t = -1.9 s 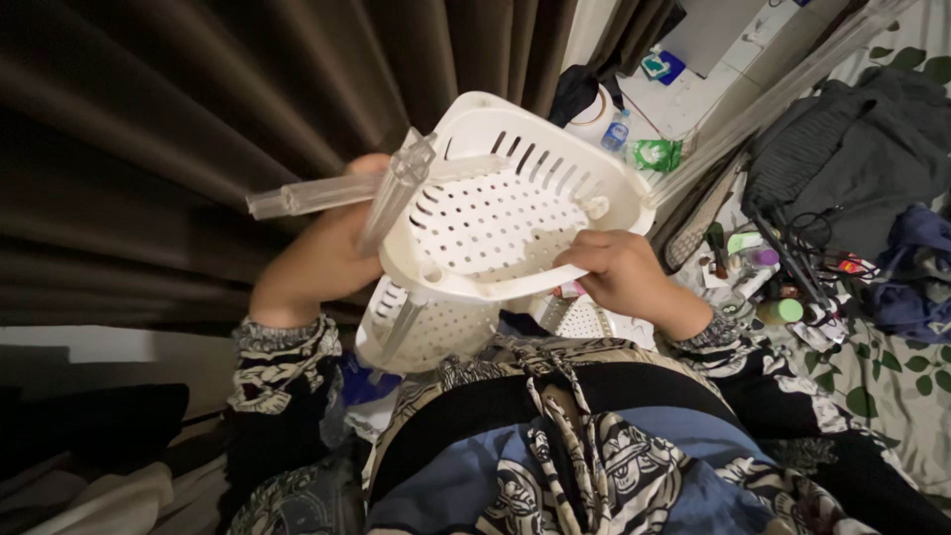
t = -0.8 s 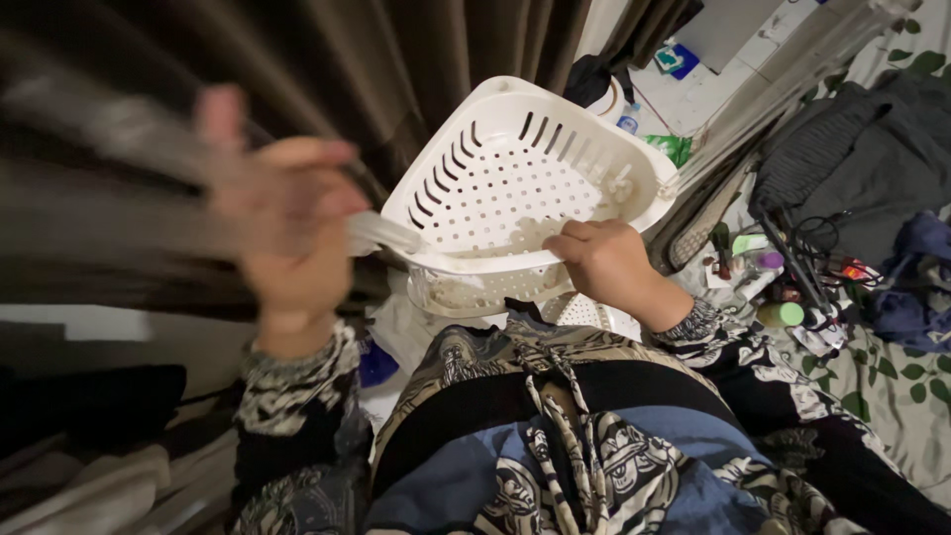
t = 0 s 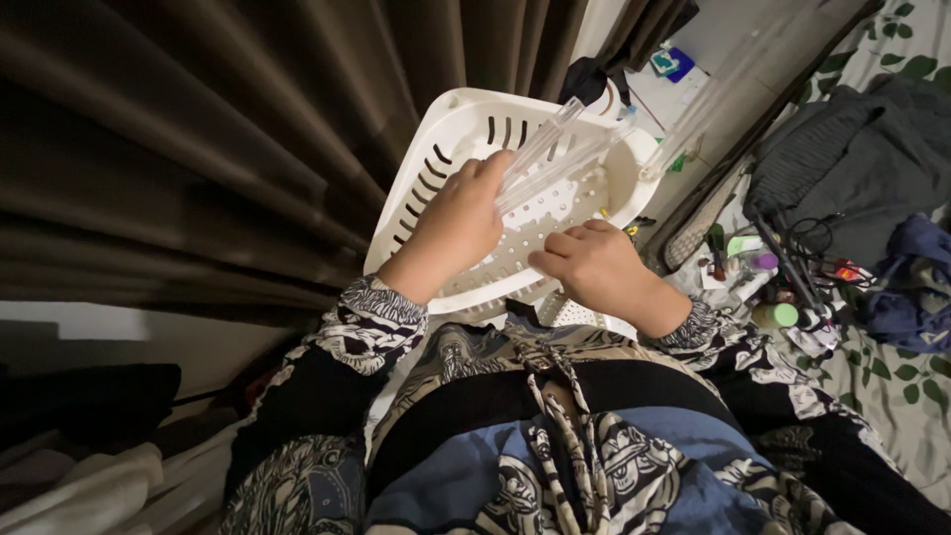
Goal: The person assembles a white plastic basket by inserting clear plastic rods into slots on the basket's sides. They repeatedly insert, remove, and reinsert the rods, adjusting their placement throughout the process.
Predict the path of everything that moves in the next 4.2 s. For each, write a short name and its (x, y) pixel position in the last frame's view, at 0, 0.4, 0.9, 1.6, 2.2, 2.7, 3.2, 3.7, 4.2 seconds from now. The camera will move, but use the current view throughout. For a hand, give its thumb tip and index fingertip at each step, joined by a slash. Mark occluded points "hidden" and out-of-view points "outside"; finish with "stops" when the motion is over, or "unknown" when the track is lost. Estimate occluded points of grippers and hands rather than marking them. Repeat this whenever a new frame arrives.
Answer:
white plastic tiered basket rack: (516, 205) (514, 203) (516, 164) (499, 138) (470, 148) (473, 179) (496, 165) (476, 164) (482, 162)
pair of clear plastic rods: (532, 168) (523, 188) (482, 170) stops
long clear plastic rod: (721, 86) (721, 86) (721, 86) (721, 86) (773, 124) (646, 126) (663, 133) (654, 118) (716, 135)
left hand: (495, 216)/(509, 152) (505, 233)/(499, 163) (524, 266)/(518, 284) (472, 211)/(476, 187) (484, 221)/(448, 198) (522, 248)/(518, 242) (507, 219)/(482, 200) (588, 291)/(532, 270) (602, 296)/(543, 281)
right hand: (560, 272)/(536, 259) (561, 275)/(532, 258) (544, 268)/(534, 228) (618, 271)/(673, 313) (632, 171)/(636, 208) (571, 207)/(585, 235) (573, 255)/(614, 252) (553, 220)/(584, 248) (580, 246)/(603, 255)

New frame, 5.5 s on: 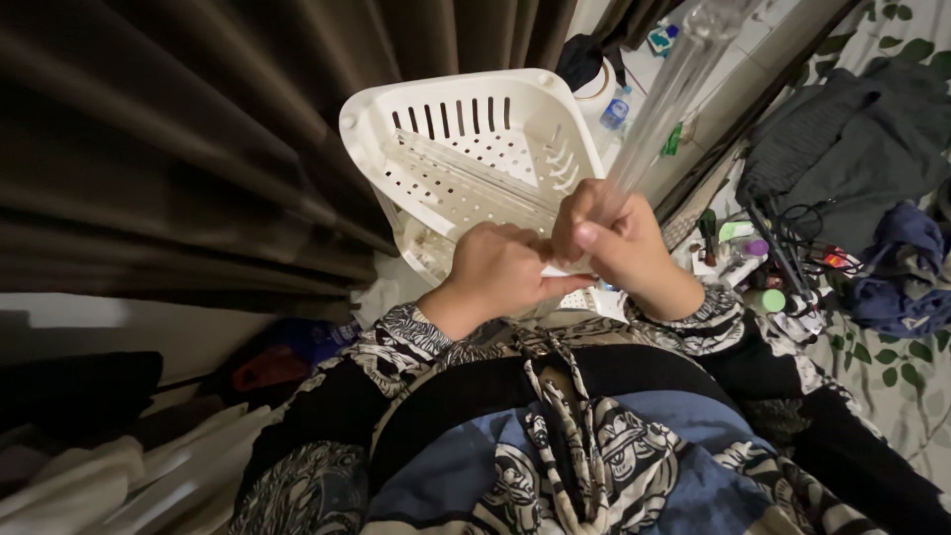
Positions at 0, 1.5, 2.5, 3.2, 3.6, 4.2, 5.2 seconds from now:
white plastic tiered basket rack: (475, 166) (468, 139) (567, 119) (606, 124) (576, 120) (604, 139) (618, 146)
long clear plastic rod: (661, 111) (552, 83) (590, 83) (720, 94) (736, 92) (796, 122) (829, 193)
left hand: (592, 288)/(544, 270) (534, 248)/(509, 212) (548, 260)/(534, 207) (600, 285)/(549, 212) (599, 280)/(541, 214) (566, 278)/(563, 216) (601, 292)/(594, 247)
right hand: (578, 220)/(580, 236) (528, 295)/(506, 269) (548, 171)/(542, 186) (592, 143)/(601, 193) (596, 147)/(617, 197) (623, 171)/(641, 230) (699, 257)/(724, 252)

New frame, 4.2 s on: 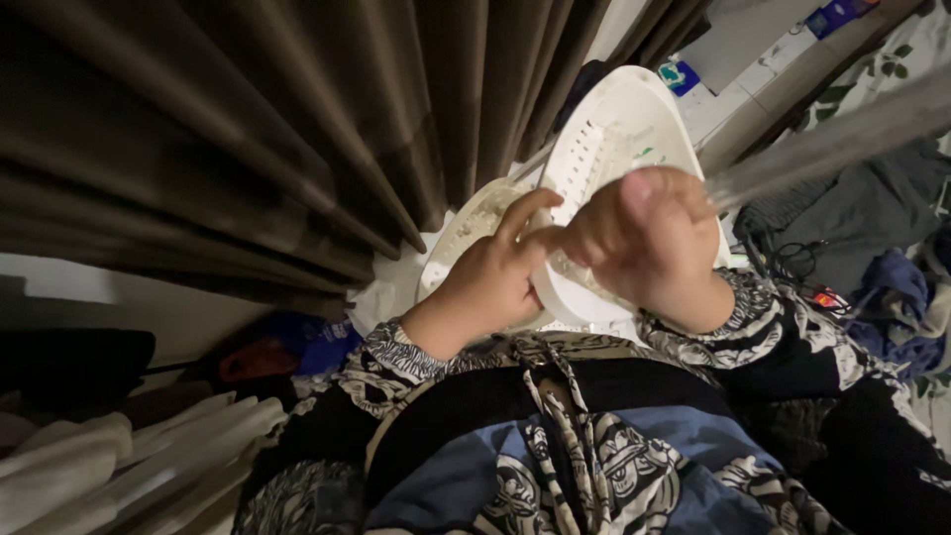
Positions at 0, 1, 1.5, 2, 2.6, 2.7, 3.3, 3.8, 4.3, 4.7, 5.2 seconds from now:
white plastic tiered basket rack: (617, 156) (629, 164) (614, 153) (599, 160) (625, 181) (617, 171) (619, 172) (628, 168) (648, 193) (573, 164) (593, 171)
long clear plastic rod: (802, 156) (829, 226) (834, 193) (815, 181) (843, 259) (844, 249) (850, 238) (829, 240) (857, 355) (828, 195) (833, 225)
left hand: (568, 287)/(571, 227) (600, 304)/(598, 259) (592, 302)/(580, 239) (595, 303)/(580, 273) (604, 327)/(596, 289) (603, 325)/(594, 284) (609, 321)/(603, 286) (595, 317)/(588, 287) (595, 353)/(580, 319) (603, 301)/(586, 269) (592, 319)/(574, 279)
right hand: (639, 186)/(650, 245) (706, 274)/(728, 273) (696, 270)/(727, 265) (692, 208)/(702, 280) (705, 298)/(737, 308) (708, 271)/(732, 306) (743, 289)/(750, 306) (695, 297)/(716, 304) (727, 390)/(734, 375) (702, 220)/(688, 271) (684, 248)/(703, 286)

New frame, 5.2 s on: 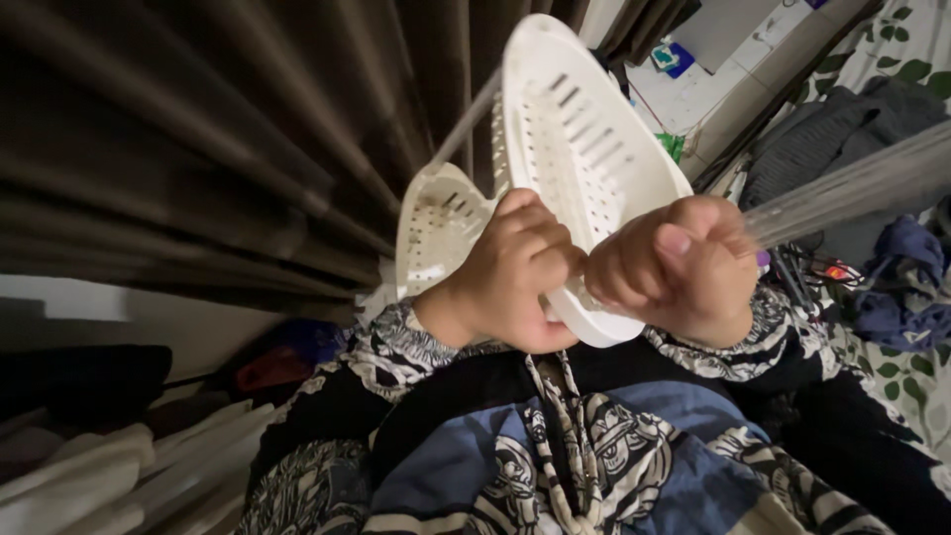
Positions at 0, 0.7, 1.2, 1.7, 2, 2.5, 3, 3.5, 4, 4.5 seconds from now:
white plastic tiered basket rack: (580, 160) (560, 155) (604, 172) (578, 180) (558, 183) (609, 188) (598, 171) (589, 188) (594, 186) (620, 188)
long clear plastic rod: (825, 201) (763, 176) (755, 158) (701, 144) (733, 141) (737, 224) (740, 156) (784, 278) (800, 203) (792, 265)
left hand: (587, 310)/(566, 271) (582, 289)/(556, 255) (540, 286)/(501, 196) (518, 225)/(534, 250) (528, 232)/(535, 247) (532, 234)/(547, 259) (542, 233)/(561, 247) (550, 276)/(505, 197) (557, 256)/(524, 195) (554, 264)/(543, 198)
right hand: (673, 233)/(695, 270) (583, 280)/(566, 247) (576, 232)/(569, 237) (546, 252)/(535, 240) (628, 203)/(608, 214) (597, 267)/(631, 278) (615, 198)/(633, 245) (638, 326)/(666, 324) (682, 211)/(690, 277) (647, 299)/(669, 303)

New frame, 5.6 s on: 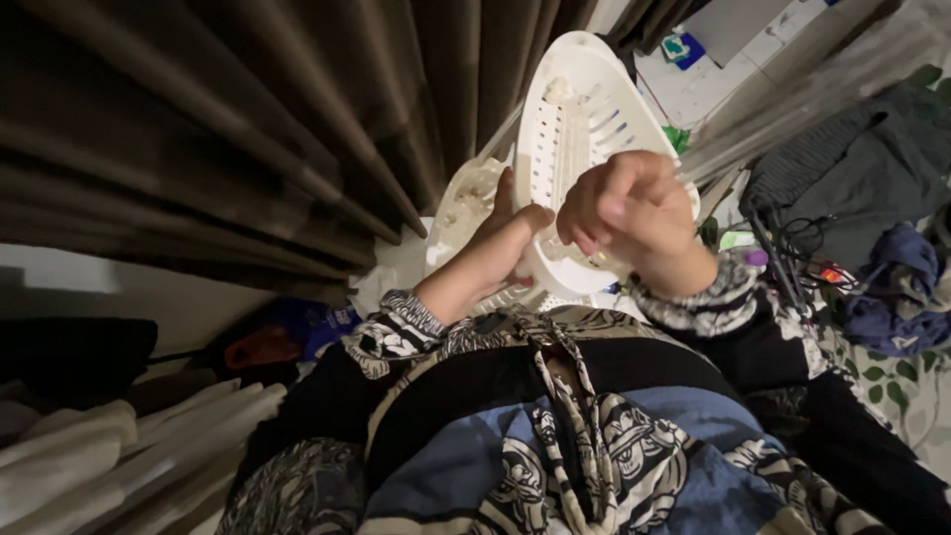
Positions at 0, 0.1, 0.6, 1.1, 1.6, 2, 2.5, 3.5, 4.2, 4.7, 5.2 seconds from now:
white plastic tiered basket rack: (582, 146) (593, 141) (605, 124) (665, 161) (556, 116) (555, 98) (582, 124) (557, 120) (594, 102) (593, 113) (620, 150)
long clear plastic rod: (780, 119) (793, 133) (723, 82) (770, 188) (785, 69) (769, 67) (670, 144) (789, 55) (911, 68) (882, 89) (894, 137)
left hand: (545, 214)/(530, 159) (550, 216)/(540, 162) (536, 194)/(555, 168) (574, 208)/(597, 179) (558, 181)/(498, 131) (544, 199)/(484, 150) (536, 197)/(551, 180) (535, 211)/(516, 178) (590, 280)/(604, 143) (580, 264)/(611, 201) (569, 294)/(607, 229)
right hand: (602, 191)/(622, 217) (625, 236)/(640, 251) (578, 139)/(593, 188) (590, 273)/(623, 248) (641, 117)/(631, 147) (594, 160)/(601, 198) (548, 205)/(558, 234) (682, 111)/(671, 160) outside outside/(930, 37) outside/(934, 132)

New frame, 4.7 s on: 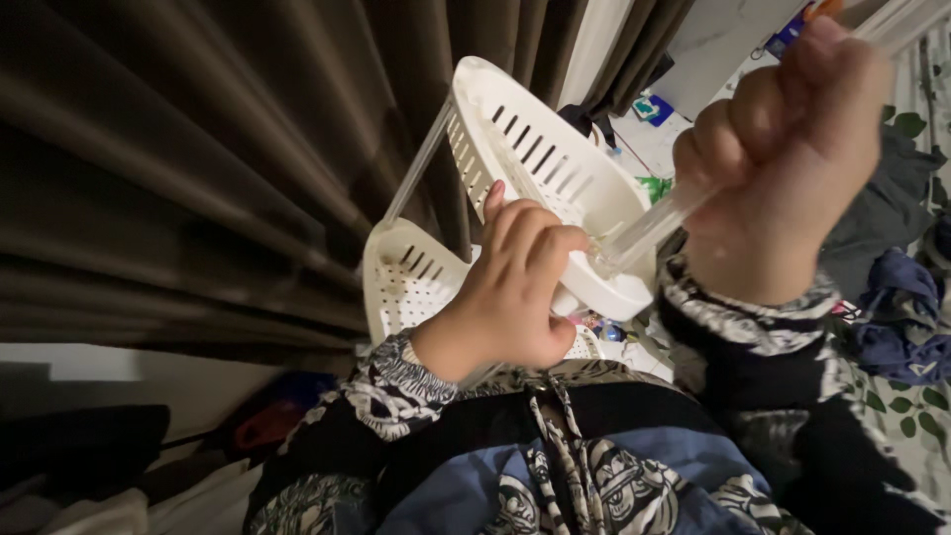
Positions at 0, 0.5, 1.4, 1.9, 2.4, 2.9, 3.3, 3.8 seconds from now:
white plastic tiered basket rack: (547, 178) (574, 207) (563, 232) (551, 225) (556, 224) (590, 219) (601, 206) (527, 193)
long clear plastic rod: (758, 149) (775, 184) (786, 307) (781, 293) (772, 281) (794, 314) (806, 251) (748, 180)
left hand: (555, 307)/(570, 251) (548, 336)/(570, 275) (572, 383)/(591, 340) (578, 370)/(590, 329) (578, 367)/(579, 329) (585, 378)/(587, 334) (595, 359)/(607, 303) (599, 312)/(569, 280)
right hand: (826, 36)/(780, 110) (847, 98)/(804, 179) (896, 248)/(866, 312) (888, 223)/(866, 285) (825, 289)/(745, 256) (681, 349)/(702, 360) (758, 308)/(762, 324) (675, 159)/(700, 246)

